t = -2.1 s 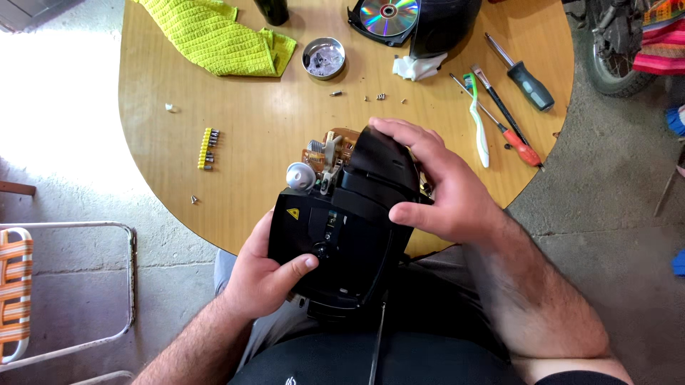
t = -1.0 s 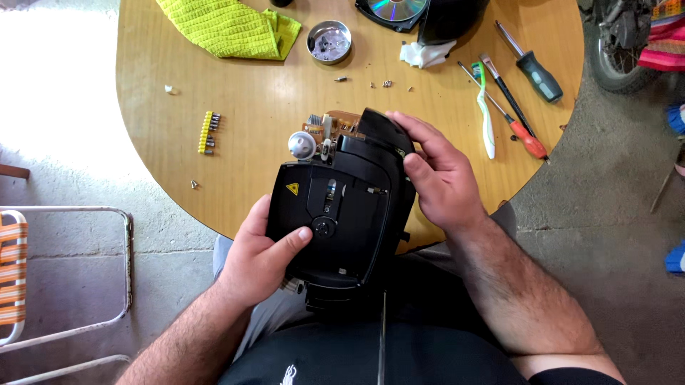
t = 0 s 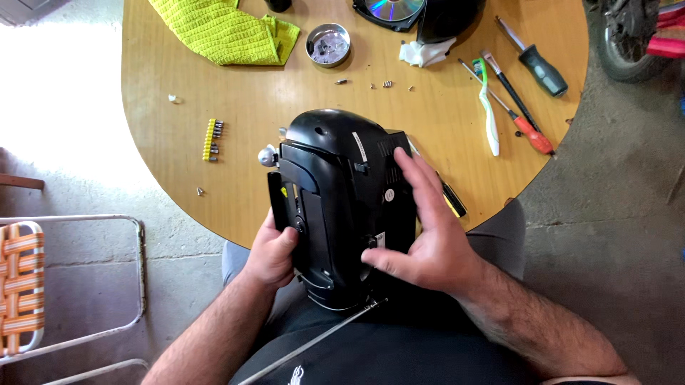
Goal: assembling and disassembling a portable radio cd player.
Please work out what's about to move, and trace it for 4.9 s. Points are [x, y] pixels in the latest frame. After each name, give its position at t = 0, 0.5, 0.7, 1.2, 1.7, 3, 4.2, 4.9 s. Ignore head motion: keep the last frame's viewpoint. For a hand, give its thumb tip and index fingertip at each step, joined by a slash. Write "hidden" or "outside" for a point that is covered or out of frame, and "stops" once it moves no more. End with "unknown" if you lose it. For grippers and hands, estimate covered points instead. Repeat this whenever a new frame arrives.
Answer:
black portable radio CD player: [340, 206] [344, 206] [340, 203] [332, 206] [329, 208] [333, 207] [363, 215] [363, 219]
left hand: [295, 232]/[301, 200] [306, 233]/[321, 203] [307, 237]/[315, 207] [307, 247]/[307, 214] [316, 245]/[302, 225] [322, 244]/[305, 217] [351, 257]/[321, 204] [350, 260]/[324, 209]
right hand: [369, 255]/[401, 154] [354, 250]/[385, 160] [369, 240]/[390, 175] [374, 233]/[386, 192] [370, 241]/[380, 189] [374, 254]/[377, 186] [396, 207]/[401, 116] [404, 181]/[383, 116]

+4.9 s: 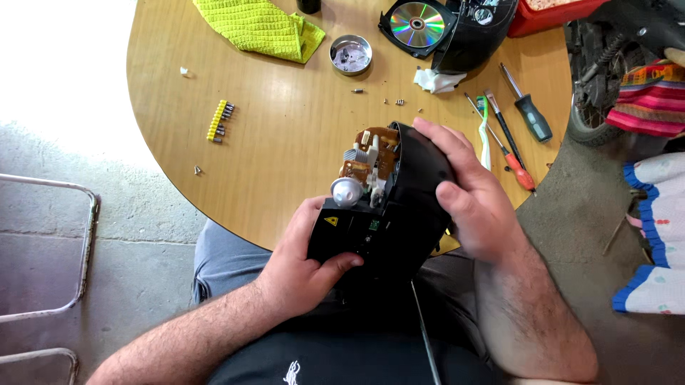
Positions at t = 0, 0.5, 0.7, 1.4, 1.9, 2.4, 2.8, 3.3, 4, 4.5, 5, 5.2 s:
black portable radio CD player: [382, 217] [380, 218] [375, 192] [356, 171] [355, 174] [361, 174] [342, 174] [336, 173] [364, 192] [362, 182] [356, 185] [356, 183]
left hand: [358, 256]/[339, 204] [361, 250]/[343, 200] [349, 209]/[340, 176] [340, 196]/[330, 162] [342, 222]/[318, 165] [342, 241]/[329, 175] [334, 250]/[295, 184] [315, 247]/[315, 202] [309, 257]/[330, 215] [314, 263]/[309, 198] [319, 269]/[308, 206] [319, 268]/[308, 205]
right hand: [439, 185]/[420, 125] [417, 154]/[396, 110] [414, 122]/[404, 111] [388, 291]/[417, 165] [374, 281]/[404, 174] [377, 265]/[387, 197] [363, 262]/[390, 183] [366, 258]/[389, 177] [362, 277]/[382, 229] [366, 269]/[384, 224] [364, 272]/[380, 218] [362, 273]/[385, 220]

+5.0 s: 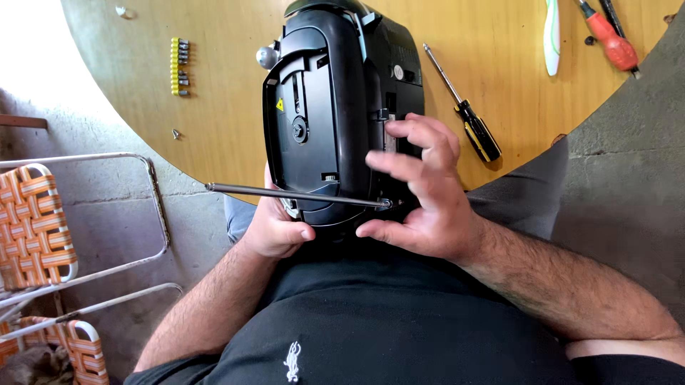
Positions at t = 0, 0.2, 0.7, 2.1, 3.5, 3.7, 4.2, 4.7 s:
black portable radio CD player: [340, 118] [339, 115] [348, 121] [346, 123] [341, 124] [341, 121] [323, 123] [297, 142]
left hand: [312, 231]/[295, 153] [310, 231]/[293, 152] [295, 235]/[293, 152] [249, 188]/[248, 89] [325, 217]/[249, 159] [324, 215]/[248, 156] [330, 218]/[239, 135] [324, 220]/[243, 147]
right hand: [360, 233]/[373, 161] [358, 234]/[381, 164] [361, 237]/[368, 179] [425, 167]/[408, 40] [424, 169]/[413, 52] [427, 169]/[412, 51] [374, 204]/[350, 132] [279, 247]/[279, 234]

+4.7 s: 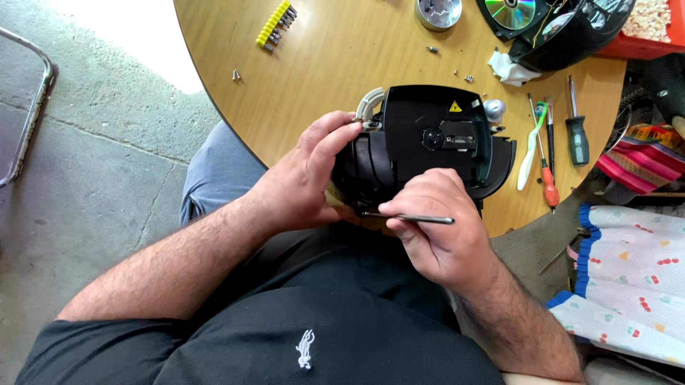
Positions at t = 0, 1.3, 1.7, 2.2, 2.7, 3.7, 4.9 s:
black portable radio CD player: [423, 148] [434, 149] [428, 148] [426, 149] [427, 149] [392, 142] [429, 146]
left hand: [356, 220]/[355, 127] [369, 217]/[359, 127] [375, 218]/[358, 127] [373, 220]/[357, 128] [372, 219]/[358, 129] [358, 174]/[354, 124] [359, 166]/[358, 125]
right hand: [393, 220]/[382, 210] [494, 213]/[478, 207] [455, 204]/[463, 216] [450, 213]/[465, 217] [451, 206]/[468, 212] [383, 221]/[364, 95] [486, 223]/[528, 139]

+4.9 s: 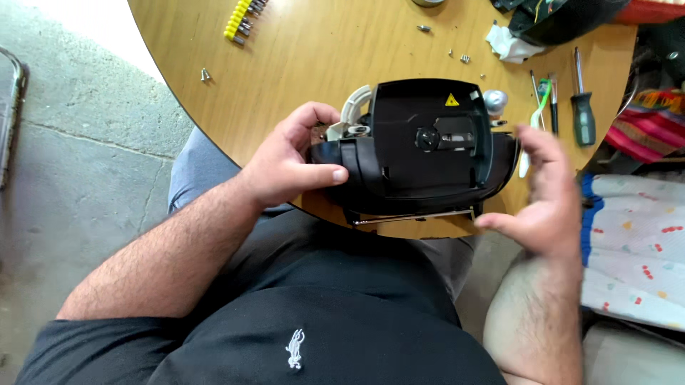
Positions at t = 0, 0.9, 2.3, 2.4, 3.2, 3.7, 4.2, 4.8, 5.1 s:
black portable radio CD player: [417, 150] [441, 153] [439, 158] [438, 158] [426, 156] [416, 192] [420, 200] stops
left hand: [344, 176]/[340, 128] [345, 144]/[349, 121] [342, 137]/[344, 139] [342, 148]/[347, 135] [370, 190]/[343, 112] [348, 204]/[325, 144] [345, 188]/[335, 156] [357, 221]/[343, 159] [359, 217]/[342, 160]
right hand: [482, 225]/[526, 133] [535, 185]/[518, 139] [545, 151]/[505, 138] [528, 160]/[515, 134] [472, 180]/[504, 119] [487, 220]/[487, 162] [518, 190]/[496, 163] [476, 246]/[510, 189] [463, 228]/[492, 175]

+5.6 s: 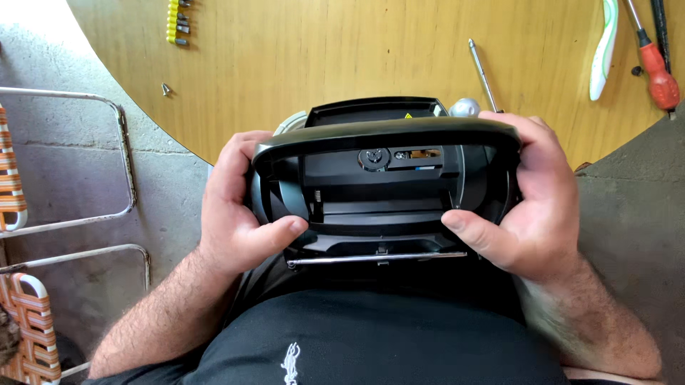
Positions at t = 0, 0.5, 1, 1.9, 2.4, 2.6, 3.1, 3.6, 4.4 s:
black portable radio CD player: [382, 182] [381, 179] [381, 190] [409, 190] [355, 194] [356, 189] [345, 186] stops
left hand: [300, 219]/[279, 152] [294, 213]/[278, 147] [266, 204]/[275, 135] [251, 263]/[296, 177] [224, 210]/[264, 175] [238, 193]/[266, 171] [237, 193]/[270, 160] [243, 217]/[242, 186] [255, 201]/[256, 178]
right hand: [452, 214]/[486, 120] [533, 189]/[502, 119] [561, 185]/[531, 147] [621, 232]/[546, 157] [496, 193]/[513, 159] [502, 184]/[516, 153] [464, 224]/[501, 182] [480, 226]/[520, 142] [474, 236]/[516, 145]

